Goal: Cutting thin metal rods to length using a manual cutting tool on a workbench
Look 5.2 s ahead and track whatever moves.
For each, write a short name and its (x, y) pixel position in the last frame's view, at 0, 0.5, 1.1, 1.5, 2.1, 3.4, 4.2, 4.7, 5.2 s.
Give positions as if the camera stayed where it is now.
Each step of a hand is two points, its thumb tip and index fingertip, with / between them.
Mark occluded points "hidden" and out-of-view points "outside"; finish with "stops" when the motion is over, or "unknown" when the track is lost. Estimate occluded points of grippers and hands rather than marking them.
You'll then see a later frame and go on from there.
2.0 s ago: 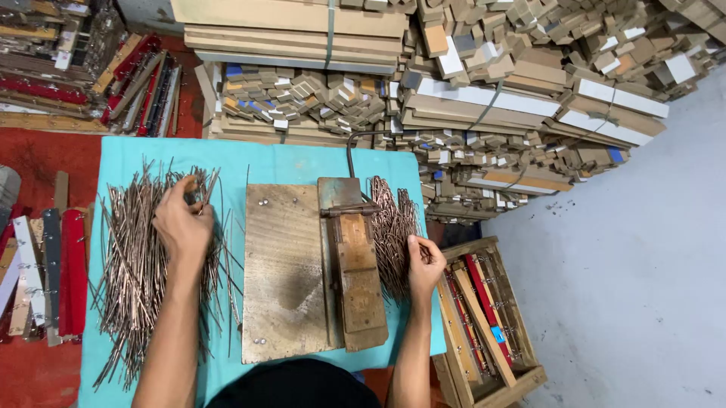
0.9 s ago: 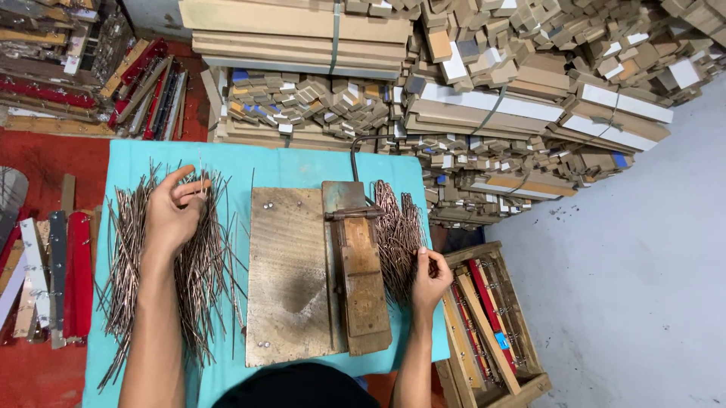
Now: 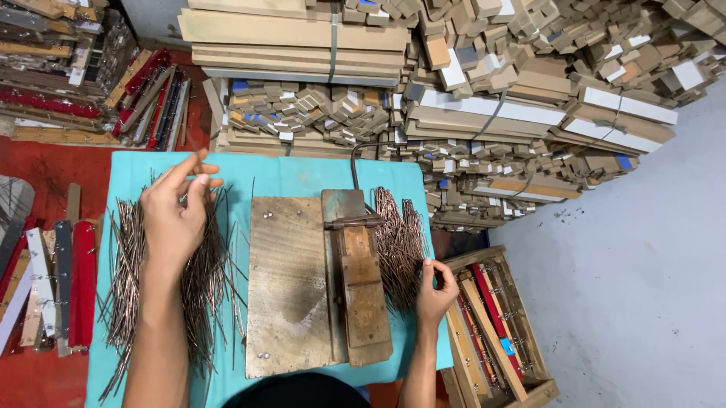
small bunch of thin copper rods: (200, 172) (217, 191) (268, 224) (277, 221) (287, 209) (336, 155) (363, 209) (367, 216) (358, 218)
left hand: (200, 179)/(205, 152) (229, 192)/(219, 165) (284, 210)/(277, 183) (286, 211)/(281, 185) (285, 203)/(292, 170) (336, 164)/(326, 130) (362, 215)/(356, 179) (357, 200)/(357, 186) (357, 201)/(358, 187)
right hand: (429, 260)/(425, 261) (420, 257)/(416, 258) (420, 262)/(416, 263) (417, 260)/(412, 261) (417, 262)/(413, 265) (382, 245)/(389, 235) (383, 244)/(389, 236) (383, 243)/(390, 235) (407, 250)/(418, 231)

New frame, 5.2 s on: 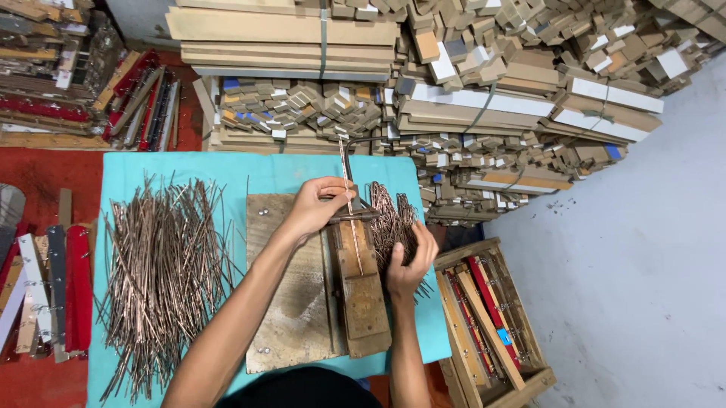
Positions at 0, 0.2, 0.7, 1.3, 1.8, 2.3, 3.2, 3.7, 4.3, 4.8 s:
bent metal lever handle: (348, 163) (348, 163) (347, 162) (352, 135) (354, 128) (394, 131) (422, 314) (409, 158) (365, 119) (349, 162)
small bunch of thin copper rods: (351, 207) (351, 208) (350, 210) (352, 210) (353, 256) stops
left hand: (351, 195)/(351, 182) (350, 200)/(348, 184) (354, 201)/(352, 182) (344, 178)/(342, 164) (343, 189)/(334, 166) stops
right hand: (402, 243)/(412, 224) (407, 214)/(400, 209) (350, 161)/(363, 179) (343, 168)/(360, 169) (343, 160)/(357, 168) (374, 146)/(383, 133) (405, 275)/(406, 262) (398, 176)/(374, 175) (363, 175)/(358, 190) (362, 179)/(359, 200)

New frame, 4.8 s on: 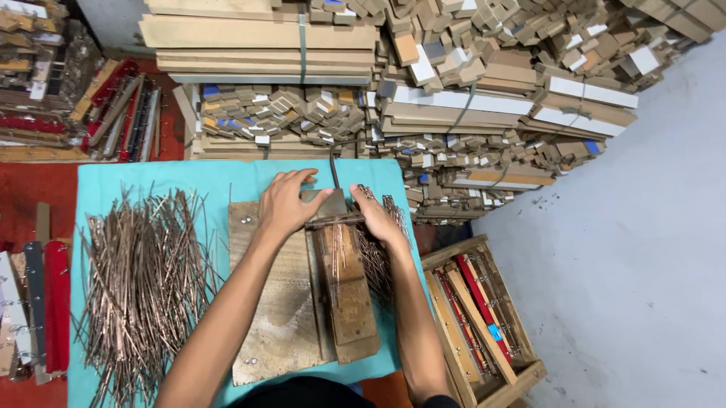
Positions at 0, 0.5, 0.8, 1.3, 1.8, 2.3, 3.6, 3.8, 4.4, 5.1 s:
small bunch of thin copper rods: (337, 256) (337, 256) (336, 255) (335, 224) (336, 223) (349, 186) (390, 220) hidden hidden hidden
left hand: (327, 195)/(317, 175) (342, 311)/(329, 213) (345, 312)/(329, 212) (342, 287)/(314, 196) (344, 308)/(331, 210) (311, 234)/(298, 199) (194, 243)/(171, 214) (179, 244)/(153, 204) (167, 248)/(156, 206) (180, 213)/(171, 193)
right hand: (346, 182)/(344, 202) (360, 186)/(356, 188) (344, 191)/(334, 188) (342, 202)/(329, 175) (341, 215)/(327, 180) (376, 160)/(383, 132) (391, 211)/(395, 199) (393, 211)/(396, 200) stops

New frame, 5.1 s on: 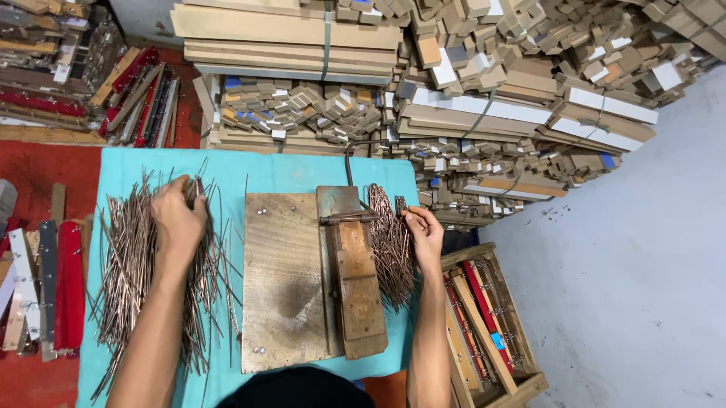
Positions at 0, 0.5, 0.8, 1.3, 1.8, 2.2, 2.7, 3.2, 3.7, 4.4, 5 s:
small bunch of thin copper rods: hidden (194, 195) (205, 187) (232, 174) (212, 157) (274, 166) (269, 170) (267, 178) (271, 178) (281, 182) (283, 163)
left hand: (197, 200)/(189, 180) (201, 204)/(193, 174) (206, 203)/(204, 177) (230, 189)/(230, 162) (230, 164)/(216, 134) (279, 171)/(279, 136) (275, 181)/(290, 155) (267, 186)/(278, 160) (272, 184)/(279, 156) (280, 197)/(287, 164) (293, 186)/(295, 156)
right hand: (408, 214)/(411, 206) (407, 214)/(410, 205) (406, 212)/(408, 204) (405, 213)/(408, 204) (405, 213)/(407, 204) (404, 212)/(407, 204) (404, 212)/(407, 204) (402, 212)/(406, 205) (394, 215)/(396, 207) stops

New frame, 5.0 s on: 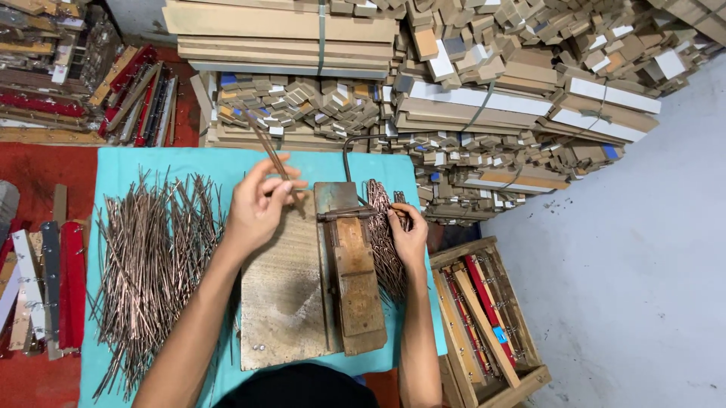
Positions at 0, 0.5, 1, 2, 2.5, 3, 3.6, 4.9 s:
bent metal lever handle: (346, 161) (346, 161) (346, 161) (346, 161) (346, 161) (349, 161) (350, 133) (364, 113)
small bunch of thin copper rods: (276, 162) (327, 144) (349, 175) (347, 200) (349, 201) (349, 203) (350, 203) (351, 255)
left hand: (287, 185)/(288, 154) (333, 175)/(331, 144) (351, 201)/(354, 171) (354, 206)/(354, 186) (354, 203)/(353, 181) (356, 206)/(356, 184) (352, 207)/(350, 189) (332, 169)/(335, 161)
right hand: (389, 213)/(391, 205) (390, 213)/(391, 205) (390, 212)/(391, 206) (400, 210)/(402, 203) (396, 204)/(397, 199) (353, 164)/(359, 176) (341, 163)/(359, 171) (347, 155)/(351, 148)

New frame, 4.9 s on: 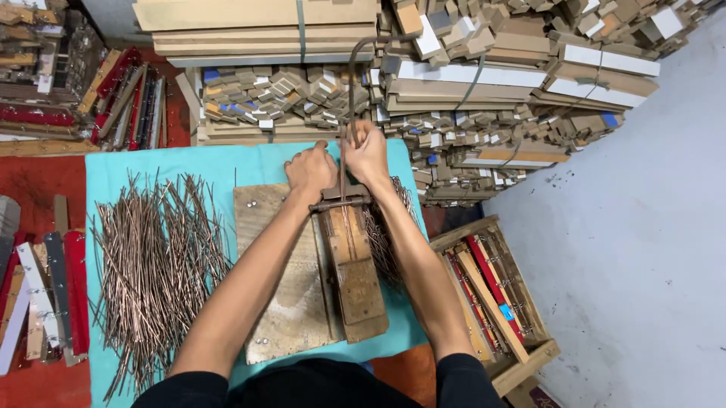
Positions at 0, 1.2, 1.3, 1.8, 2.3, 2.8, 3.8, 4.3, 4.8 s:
bent metal lever handle: (352, 96) (412, 305) (412, 306) (424, 278) (375, 118) (366, 101) (336, 147) stops
small bunch of thin copper rods: (345, 210) (345, 210) (345, 210) (345, 210) (345, 210) (345, 210) (345, 210) (340, 237) (339, 222)
left hand: (324, 156)/(327, 149) (322, 156)/(325, 150) (322, 156)/(325, 151) (321, 155)/(324, 152) (323, 155)/(325, 150) (323, 155)/(324, 150) (304, 151)/(303, 131) (352, 311)/(356, 211) (349, 280)/(328, 186)
right hand: (337, 141)/(341, 133) (380, 277)/(395, 261) (378, 274)/(395, 259) (403, 226)/(394, 221) (377, 148)/(351, 151) (360, 148)/(346, 151) (345, 163)/(349, 190) (367, 158)/(364, 172) (351, 178)/(337, 172)

